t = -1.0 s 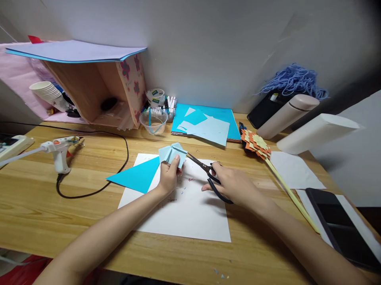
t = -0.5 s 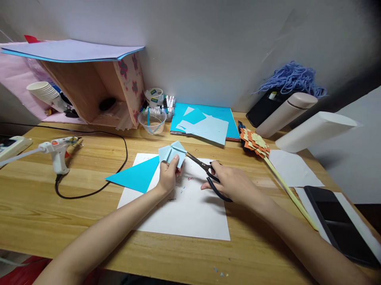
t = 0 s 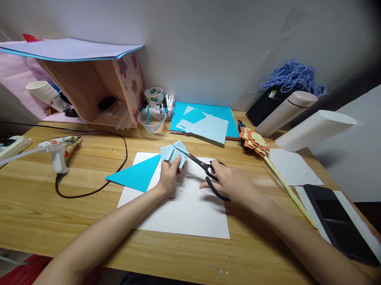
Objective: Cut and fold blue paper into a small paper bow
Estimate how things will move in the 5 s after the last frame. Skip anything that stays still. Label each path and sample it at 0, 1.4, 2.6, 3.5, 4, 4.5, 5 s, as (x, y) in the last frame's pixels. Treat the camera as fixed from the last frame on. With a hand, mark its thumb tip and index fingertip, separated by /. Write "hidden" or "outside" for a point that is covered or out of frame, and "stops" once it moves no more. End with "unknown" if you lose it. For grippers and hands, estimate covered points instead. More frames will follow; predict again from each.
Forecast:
black scissors: (206, 168) (205, 166) (205, 167) (210, 181) stops
left hand: (180, 155)/(180, 170) (183, 157)/(182, 172) (182, 156)/(181, 173) (186, 155)/(183, 176) stops
right hand: (201, 182)/(214, 175) (198, 177)/(213, 171) (199, 179)/(212, 174) (217, 182)/(208, 199) (212, 182)/(209, 199) (217, 183)/(208, 198) (213, 185)/(210, 199)

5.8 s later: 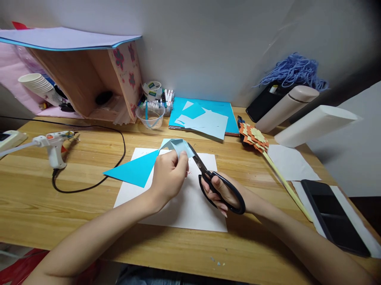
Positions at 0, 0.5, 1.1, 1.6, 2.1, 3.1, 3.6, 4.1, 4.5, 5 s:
black scissors: (207, 175) (206, 175) (206, 175) (206, 175) (206, 175) (206, 176) (207, 175) (208, 166) stops
left hand: (185, 153)/(186, 174) (184, 155)/(184, 175) (184, 156)/(185, 176) (184, 156)/(184, 176) (183, 157)/(184, 176) (182, 153)/(181, 173) (192, 157)/(194, 172) (194, 160)/(195, 175) stops
right hand: (213, 177)/(207, 191) (214, 178)/(205, 191) (210, 178)/(208, 190) (211, 180)/(205, 190) (209, 180)/(207, 190) (208, 184)/(209, 193) (195, 186)/(209, 184) (199, 180)/(216, 175) (200, 178)/(216, 173) (203, 176)/(219, 170)

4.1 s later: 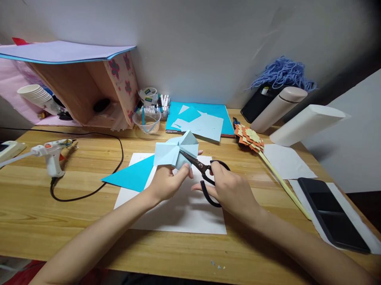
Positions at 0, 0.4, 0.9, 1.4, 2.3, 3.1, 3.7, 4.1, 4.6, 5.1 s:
folded light blue paper: (177, 150) (176, 150) (175, 150) (173, 149) (176, 143) (173, 145) (172, 145) (171, 145) (171, 145) (169, 142)
left hand: (190, 164)/(190, 178) (189, 163)/(190, 177) (189, 164)/(191, 179) (183, 164)/(182, 174) (183, 148)/(185, 142) (184, 153)/(184, 159) (183, 152)/(181, 159) (183, 153)/(181, 160) (183, 153)/(181, 161) (179, 149)/(180, 150)

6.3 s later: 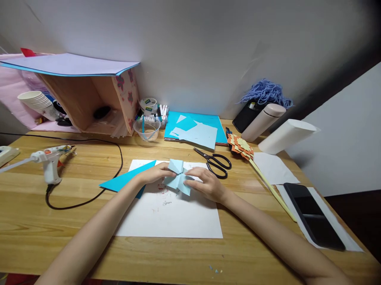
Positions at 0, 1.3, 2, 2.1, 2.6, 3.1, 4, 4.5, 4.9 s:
folded light blue paper: (178, 176) (186, 173) (186, 176) (186, 176) (187, 175) (188, 174) (188, 174) (186, 179) (184, 178)
left hand: (176, 174)/(177, 178) (185, 176)/(185, 177) (184, 172)/(187, 175) (184, 173)/(187, 175) (187, 174)/(187, 176) (186, 176)/(186, 174) (184, 175)/(187, 176) (182, 173)/(185, 175) (183, 171)/(184, 173)
right hand: (192, 184)/(184, 184) (190, 177)/(191, 168) (191, 175)/(192, 177) (191, 175)/(193, 178) (191, 174)/(195, 178) (192, 173)/(194, 174) (193, 173)/(192, 175) (192, 176)/(189, 177) (190, 179)/(188, 175)

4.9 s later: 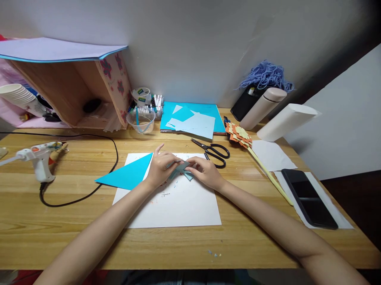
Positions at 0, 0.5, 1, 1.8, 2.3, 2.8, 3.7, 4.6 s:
folded light blue paper: (182, 169) (182, 159) (185, 161) stops
left hand: (180, 162)/(182, 164) (184, 173)/(184, 170) (186, 176)/(186, 173) (186, 172)/(185, 173) (185, 169)/(184, 172) (185, 168)/(182, 171) (185, 169)/(183, 171) (189, 171)/(184, 174)
right hand: (187, 169)/(186, 166) (188, 178)/(187, 174) (198, 175)/(195, 172) (196, 173)/(195, 174) (195, 170)/(196, 171) (194, 170)/(196, 172) (199, 168)/(198, 167) (196, 173)/(198, 173)

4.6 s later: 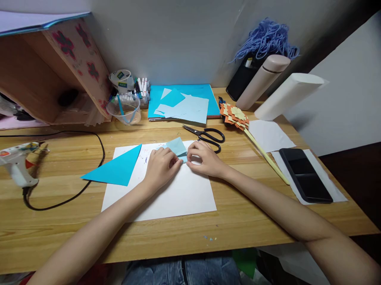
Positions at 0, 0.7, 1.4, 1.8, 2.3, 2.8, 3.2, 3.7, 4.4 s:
left hand: (181, 161)/(175, 165) (181, 161)/(177, 163) (186, 167)/(180, 171) (184, 163)/(181, 167) (182, 162)/(180, 166) (182, 162)/(179, 166) (182, 162)/(179, 166) (182, 162)/(179, 165) (178, 163)/(181, 158)

